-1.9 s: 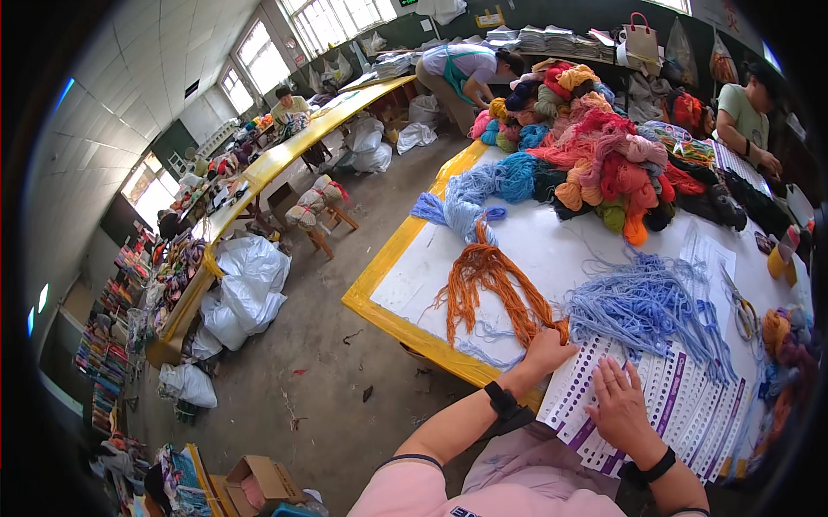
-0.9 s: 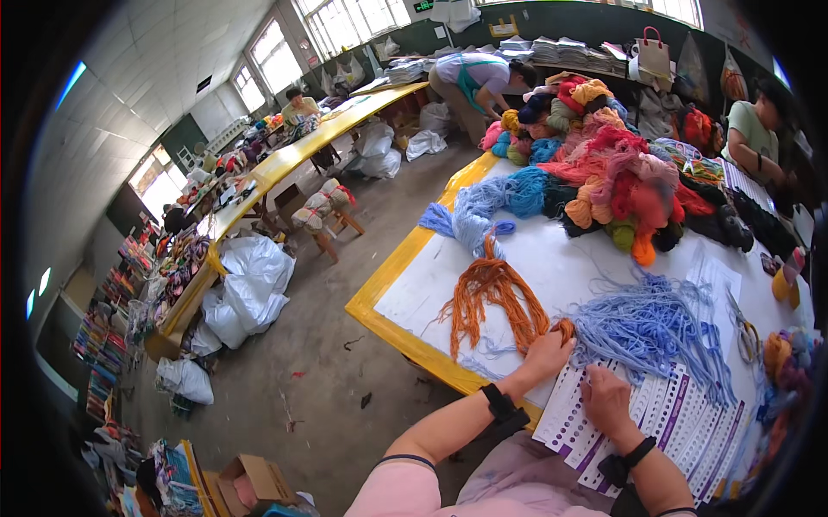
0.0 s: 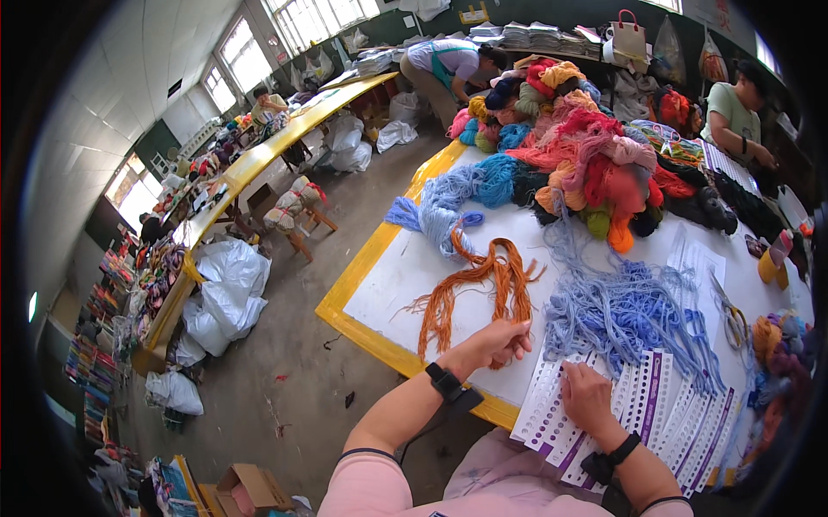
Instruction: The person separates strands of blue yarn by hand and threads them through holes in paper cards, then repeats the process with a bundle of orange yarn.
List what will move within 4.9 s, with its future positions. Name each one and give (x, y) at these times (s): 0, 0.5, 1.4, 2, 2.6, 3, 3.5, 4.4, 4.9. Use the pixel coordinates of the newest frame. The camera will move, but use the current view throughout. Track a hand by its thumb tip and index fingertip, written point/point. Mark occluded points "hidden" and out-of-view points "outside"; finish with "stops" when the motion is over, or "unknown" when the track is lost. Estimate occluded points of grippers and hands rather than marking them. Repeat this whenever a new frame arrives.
orange yarn bundle: (498, 274) (367, 234) (456, 327) (449, 326) (443, 323) (434, 319) (479, 361) stops
fan of white and purple punched cards: (627, 416) (630, 420) (620, 422) (607, 417) (602, 412) (596, 411) (598, 411) (611, 410) (609, 407)
left hand: (530, 324)/(529, 349) (269, 94)/(282, 85) (547, 356)/(543, 360) (529, 358)/(524, 359) (525, 361)/(522, 360) (507, 328)/(507, 337) (554, 398)/(570, 388) (553, 404)/(568, 392) (547, 401)/(560, 388)
right hand: (566, 382)/(567, 369) (570, 378)/(569, 366) (585, 394)/(588, 379) (552, 354)/(543, 336) (566, 330)/(562, 308) (537, 384)/(540, 350) (582, 471)/(588, 437) (592, 445)/(617, 411) (674, 437)/(697, 416)

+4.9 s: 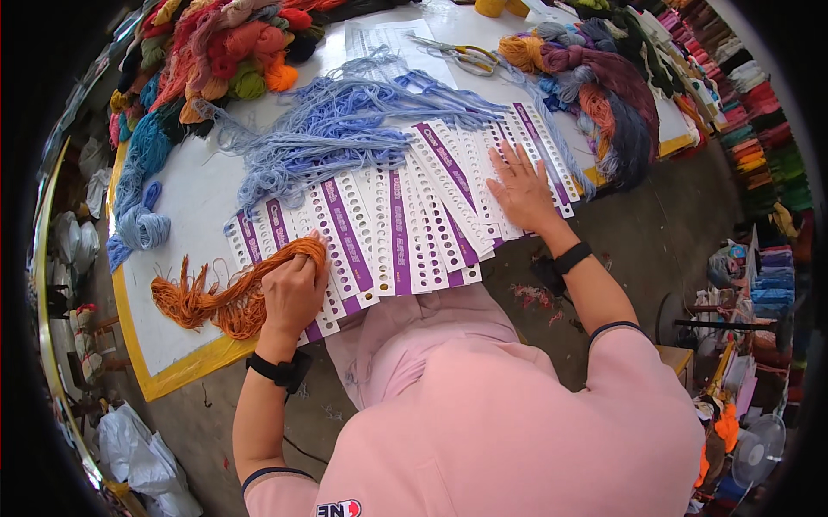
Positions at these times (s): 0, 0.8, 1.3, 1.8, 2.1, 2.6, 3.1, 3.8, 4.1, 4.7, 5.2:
orange yarn bundle: (235, 295) (233, 297) (234, 298) (238, 296) (238, 297) (160, 279) (183, 274) stops
fan of white and purple punched cards: (408, 213) (408, 215) (411, 215) (412, 213) (412, 220) (410, 232) (416, 227) stops
left hand: (321, 266)/(320, 245) (324, 263)/(319, 250) (329, 261)/(324, 248) (330, 270)/(329, 250) (340, 274)/(344, 258) (110, 244)/(121, 235) (209, 255)/(224, 238) (194, 270)/(208, 250) (207, 263)/(212, 250) (202, 262)/(210, 249) (194, 267)/(207, 251)
right hand: (488, 184)/(496, 151) (447, 207)/(443, 166) (440, 281)/(409, 245) (407, 276)/(378, 253) (363, 242)/(355, 221) (225, 220)/(227, 218) (219, 263)/(223, 262) (214, 256)/(216, 261) (217, 249)/(220, 256) (220, 246)/(221, 253) (213, 251)/(214, 258)

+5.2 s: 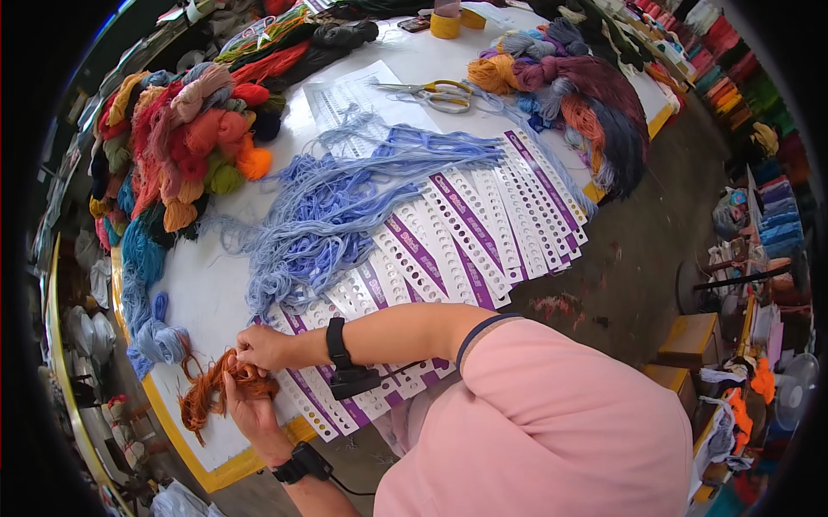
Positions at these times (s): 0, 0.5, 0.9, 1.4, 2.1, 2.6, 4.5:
orange yarn bundle: (220, 385) (222, 381) (218, 384) (216, 384) (217, 392) (210, 398) (197, 416)
single orange yarn strand: hidden hidden hidden hidden hidden (231, 355) (325, 272)
left hand: (226, 375)/(233, 356) (224, 378)/(232, 359) (231, 387)/(235, 370) (243, 385)/(240, 370) (240, 361)/(232, 348) (234, 373)/(221, 357) (220, 360)/(232, 355)
right hand: (240, 355)/(242, 361) (243, 360)/(246, 363) (246, 368)/(253, 367) (247, 364)/(253, 365) (243, 351)/(247, 357) (244, 357)/(249, 357) (259, 338)/(263, 334)

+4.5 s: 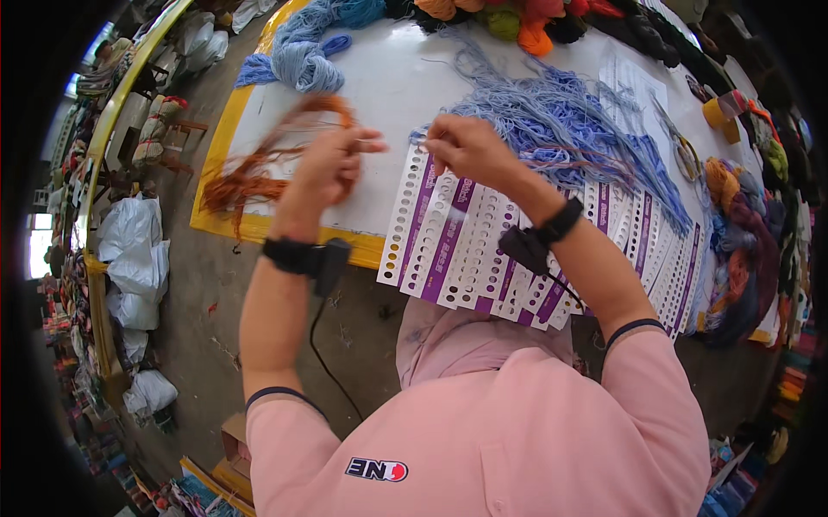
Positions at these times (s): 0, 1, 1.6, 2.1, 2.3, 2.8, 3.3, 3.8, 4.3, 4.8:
orange yarn bundle: (278, 149) (312, 146) (308, 147) (220, 163) (257, 114) (335, 146) (337, 152) (332, 148) (269, 187) (292, 140)
single orange yarn strand: (543, 164) (544, 163) (537, 155) (331, 156) (372, 138) hidden hidden hidden (399, 159) (399, 159)
single orange yarn strand: hidden hidden hidden hidden hidden hidden (425, 179) (422, 143) (509, 123) (602, 180)
left hand: (362, 128)/(374, 135) (394, 144)/(395, 147) (396, 139)/(407, 143) (147, 137)/(150, 141) (316, 95)/(323, 101) (381, 136)/(412, 128) (393, 143)/(418, 134) (352, 136)/(367, 124) (144, 192)/(145, 197) (371, 121)/(382, 129)
right hand: (429, 147)/(433, 148) (426, 156)/(433, 154) (423, 158)/(428, 165) (413, 158)/(413, 168) (431, 160)/(433, 161) (405, 163)/(407, 166) (424, 154)/(422, 161) (457, 139)/(450, 148) (690, 102)/(692, 107) (491, 159)/(492, 161)

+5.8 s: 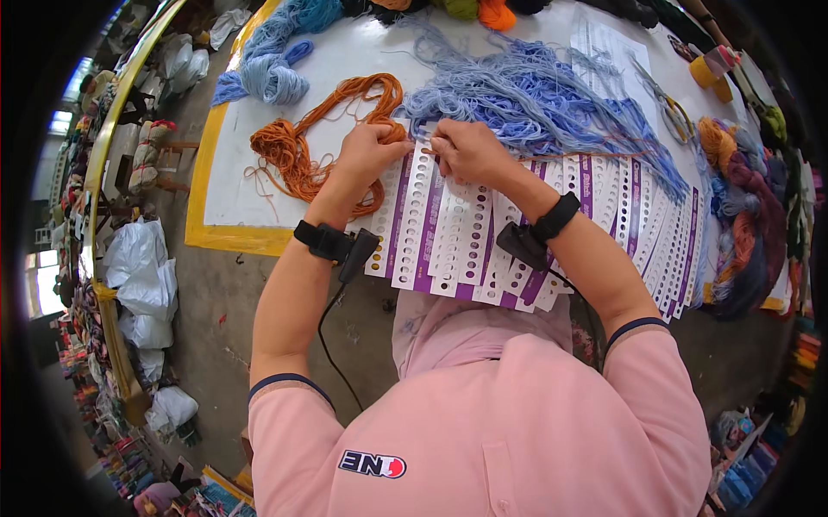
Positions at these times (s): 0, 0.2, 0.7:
orange yarn bundle: (317, 142) (318, 140) (241, 144)
single orange yarn strand: (550, 158) (549, 157) (320, 142)
left hand: (405, 143)/(404, 148) (385, 125)/(393, 129) (165, 130)/(168, 128)
right hand: (432, 149)/(440, 153) (430, 156)/(443, 156) (428, 155)/(431, 170)

